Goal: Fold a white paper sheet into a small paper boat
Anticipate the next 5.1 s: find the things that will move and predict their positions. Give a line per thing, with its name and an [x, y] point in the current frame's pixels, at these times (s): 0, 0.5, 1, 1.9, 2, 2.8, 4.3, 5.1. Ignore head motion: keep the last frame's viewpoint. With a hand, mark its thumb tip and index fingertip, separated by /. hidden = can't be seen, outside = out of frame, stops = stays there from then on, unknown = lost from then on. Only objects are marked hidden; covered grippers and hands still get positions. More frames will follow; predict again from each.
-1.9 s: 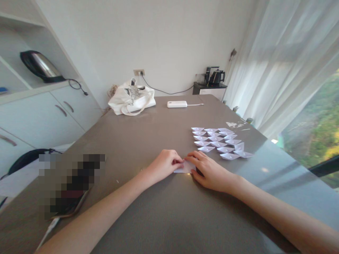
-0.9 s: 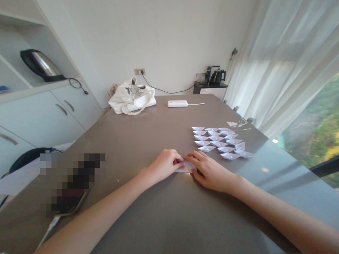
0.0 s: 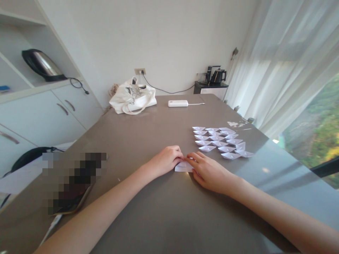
folded white paper sheet: [184, 167] [184, 167] [183, 167] [183, 167] [184, 167] [185, 167] [190, 170] [190, 171]
left hand: [183, 159]/[185, 163] [180, 164]/[182, 162] [177, 167]/[182, 161] [186, 159]/[182, 159] [184, 159]/[181, 159] [178, 166]/[182, 166] [188, 173]/[189, 172] [188, 173]/[188, 173]
right hand: [194, 170]/[186, 164] [193, 171]/[184, 163] [194, 171]/[184, 163] [195, 171]/[186, 164] [195, 171]/[186, 164] [194, 171]/[185, 164] [195, 163]/[192, 165] [196, 169]/[193, 174]

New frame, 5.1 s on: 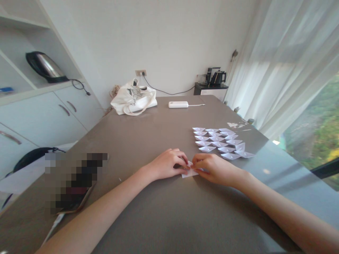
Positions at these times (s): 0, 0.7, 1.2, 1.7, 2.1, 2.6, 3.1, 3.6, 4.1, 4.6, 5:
right hand: [197, 169]/[193, 174] [198, 169]/[194, 174] [197, 168]/[194, 175] [199, 169]/[193, 173] [195, 162]/[193, 164] [192, 160]/[192, 158] [193, 161]/[199, 166] [201, 165]/[206, 171] [200, 161]/[199, 163] [193, 161]/[193, 165] [192, 158]/[192, 162]

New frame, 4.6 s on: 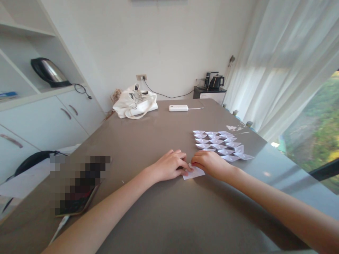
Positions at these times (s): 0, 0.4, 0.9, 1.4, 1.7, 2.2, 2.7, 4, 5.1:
left hand: [189, 175]/[192, 173] [188, 174]/[192, 174] [193, 183]/[194, 172] [192, 176]/[188, 175] [193, 175]/[188, 174] [191, 171]/[189, 171] [191, 169]/[191, 173] [193, 173]/[193, 173] [192, 172]/[191, 168]
right hand: [194, 163]/[194, 167] [192, 160]/[192, 164] [198, 179]/[196, 176] [199, 178]/[198, 177] [198, 172]/[199, 177] [198, 170]/[196, 171] [194, 170]/[196, 176] [204, 172]/[207, 176] [203, 172]/[205, 172]

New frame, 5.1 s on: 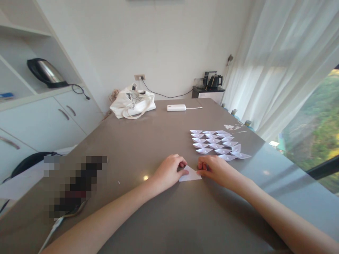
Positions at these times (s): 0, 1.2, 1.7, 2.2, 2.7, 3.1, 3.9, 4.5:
folded white paper sheet: [190, 174] [188, 170] [188, 167] [189, 167] [190, 167] [189, 165] [190, 164] [190, 159]
left hand: [188, 172]/[187, 168] [185, 173]/[184, 174] [185, 168]/[183, 167] [186, 168]/[188, 172] [185, 169]/[183, 171] [188, 163]/[188, 163] [189, 160]/[188, 163] [185, 155]/[184, 160]
right hand: [199, 171]/[201, 171] [194, 172]/[194, 176] [195, 168]/[196, 170] [196, 167]/[191, 172] [193, 171]/[192, 172] [194, 164]/[193, 165] [193, 159]/[193, 163] [196, 155]/[196, 158]

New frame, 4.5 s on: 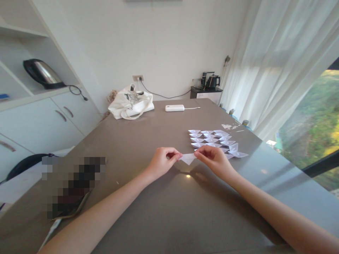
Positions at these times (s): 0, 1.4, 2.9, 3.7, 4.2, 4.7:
left hand: [183, 154]/[182, 159] [189, 162]/[188, 166] [191, 163]/[190, 160] stops
right hand: [194, 154]/[194, 157] [193, 155]/[193, 161] [190, 161]/[190, 160] [191, 160]/[190, 159] [191, 160]/[189, 158] [194, 160]/[191, 157]

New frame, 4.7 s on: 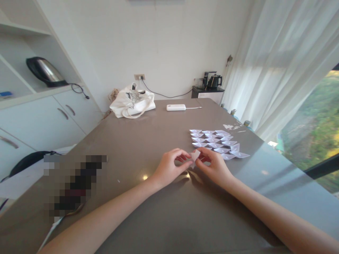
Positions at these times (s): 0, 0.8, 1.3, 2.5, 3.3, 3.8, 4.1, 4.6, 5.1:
folded white paper sheet: [194, 157] [194, 161] [196, 164] [188, 154] [191, 163] [193, 164] [193, 164] [194, 162] [191, 164]
left hand: [192, 162]/[191, 160] [188, 160]/[189, 158] [190, 162]/[190, 164] [190, 158]/[188, 156] [189, 160]/[191, 160] [190, 165]/[190, 166] [191, 167]/[191, 169] [191, 165]/[192, 167] [194, 160]/[191, 164]
right hand: [195, 160]/[193, 157] [191, 161]/[189, 157] [190, 163]/[189, 157] [195, 157]/[190, 155] [191, 160]/[193, 162] [190, 164]/[193, 163] [192, 165]/[193, 165] [192, 164]/[193, 164] [188, 167]/[192, 162]

